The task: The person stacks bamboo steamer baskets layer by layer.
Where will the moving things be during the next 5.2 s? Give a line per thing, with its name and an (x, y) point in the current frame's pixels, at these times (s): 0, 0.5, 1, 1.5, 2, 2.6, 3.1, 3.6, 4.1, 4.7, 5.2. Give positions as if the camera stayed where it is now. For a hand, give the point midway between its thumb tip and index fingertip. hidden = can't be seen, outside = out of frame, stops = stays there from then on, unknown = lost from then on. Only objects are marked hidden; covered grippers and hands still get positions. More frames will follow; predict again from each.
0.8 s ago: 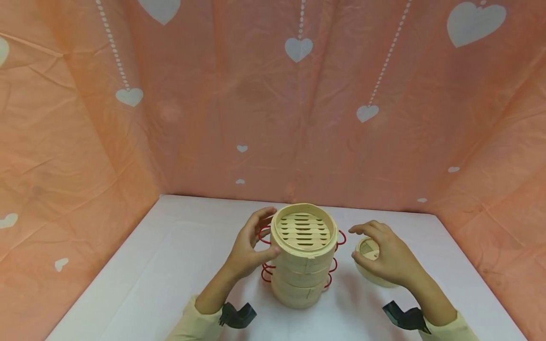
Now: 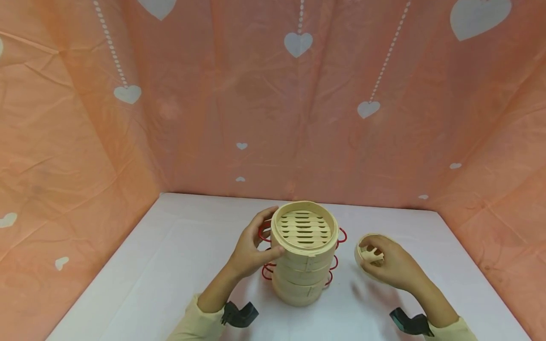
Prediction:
round bamboo steamer lid: (381, 256) (381, 256) (381, 256) (381, 256) (381, 256) (382, 256) (382, 256) (378, 253) (375, 236) (376, 213) (361, 204)
right hand: (358, 256) (361, 262) (363, 264) (365, 267) (365, 270) (367, 270) (369, 271) (370, 261) (372, 247) (378, 228) (366, 223)

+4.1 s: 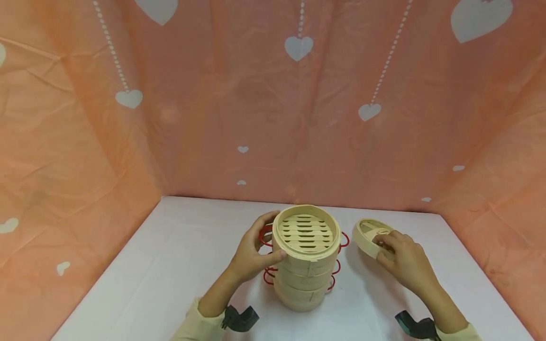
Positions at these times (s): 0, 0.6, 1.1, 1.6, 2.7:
round bamboo steamer lid: (378, 240) (379, 217) (363, 208) (346, 205) (310, 224)
right hand: (375, 250) (380, 232) (368, 226) (353, 229) (319, 249)

